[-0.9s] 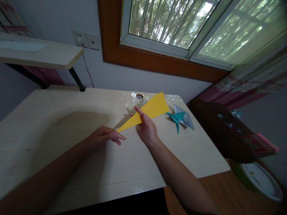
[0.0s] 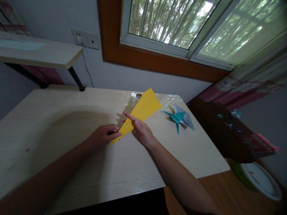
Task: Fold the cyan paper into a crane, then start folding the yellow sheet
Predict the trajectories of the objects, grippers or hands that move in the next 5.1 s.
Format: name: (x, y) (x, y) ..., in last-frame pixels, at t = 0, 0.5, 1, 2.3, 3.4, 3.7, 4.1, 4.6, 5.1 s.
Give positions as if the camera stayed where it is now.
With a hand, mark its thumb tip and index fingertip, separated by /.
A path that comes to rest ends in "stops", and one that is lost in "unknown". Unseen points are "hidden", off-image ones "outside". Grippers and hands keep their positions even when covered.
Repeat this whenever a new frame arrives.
folded yellow paper: (140, 111) (138, 116) (124, 106) (125, 115) (117, 114) (118, 114) (121, 113) (127, 113) (128, 114)
left hand: (121, 133)/(121, 135) (118, 132)/(115, 137) (114, 125)/(112, 129) (117, 134)/(120, 135) (119, 134)/(116, 135) (117, 132)/(119, 129) (118, 134)/(121, 128) (113, 130)/(120, 131) (118, 136)/(116, 130)
right hand: (136, 121)/(126, 114) (152, 113)/(150, 105) (149, 115)/(152, 105) (125, 133)/(123, 134) (123, 133)/(126, 133) (122, 132)/(126, 129) (127, 128)/(126, 125) (136, 122)/(136, 113) (135, 123)/(134, 118)

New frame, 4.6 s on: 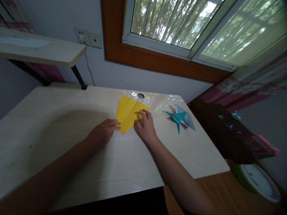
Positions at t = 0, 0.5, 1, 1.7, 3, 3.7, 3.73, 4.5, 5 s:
folded yellow paper: (129, 112) (129, 113) (128, 114) (132, 118) (131, 123) (135, 120) (135, 121) (133, 125) (130, 119)
left hand: (114, 129)/(121, 130) (119, 135)/(117, 128) (117, 129)/(114, 127) (115, 126)/(116, 125) (116, 126)/(116, 126) (117, 125)/(118, 117) (118, 126)/(119, 119) (115, 127)/(119, 126) (107, 115)/(107, 114)
right hand: (137, 121)/(137, 112) (136, 122)/(135, 117) (136, 121)/(134, 117) (140, 121)/(135, 118) (131, 125)/(129, 124) (126, 130)/(120, 122) (126, 130)/(120, 122) (129, 127)/(124, 125) (151, 113)/(148, 111)

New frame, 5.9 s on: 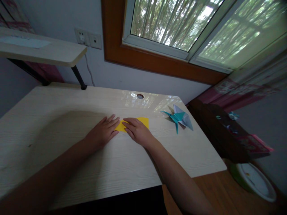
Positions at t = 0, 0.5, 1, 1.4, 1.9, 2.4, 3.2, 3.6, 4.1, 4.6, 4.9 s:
folded yellow paper: (128, 125) (128, 126) (130, 126) (125, 121) (129, 116) (130, 117) (130, 114) (130, 117) (130, 119) (130, 116) (130, 115)
left hand: (118, 132)/(121, 122) (119, 137)/(121, 124) (114, 129)/(120, 125) (111, 121)/(113, 121) (112, 120)/(111, 112) (112, 120)/(111, 114) (110, 117)/(111, 114) (111, 118)/(112, 115) (110, 119)/(111, 117) (111, 117)/(105, 115) (111, 116)/(104, 106)
right hand: (126, 130)/(122, 123) (140, 121)/(141, 112) (148, 114)/(147, 109) (151, 115)/(143, 114) (148, 114)/(149, 108) (147, 115)/(147, 109) (149, 115)/(148, 107) (146, 119)/(145, 117) (144, 120)/(144, 118) (144, 115)/(146, 113) (146, 113)/(149, 111)

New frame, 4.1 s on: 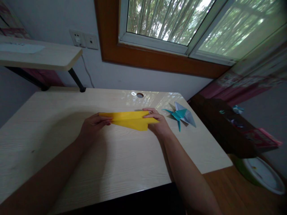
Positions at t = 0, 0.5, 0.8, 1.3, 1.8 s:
left hand: (110, 121)/(111, 119) (111, 119)/(105, 117) (111, 118)/(103, 109) (113, 120)/(112, 114) (113, 124)/(118, 121)
right hand: (145, 120)/(144, 118) (145, 115)/(146, 112) (146, 113)/(150, 110) (143, 116)/(139, 112) (123, 134)/(119, 124)

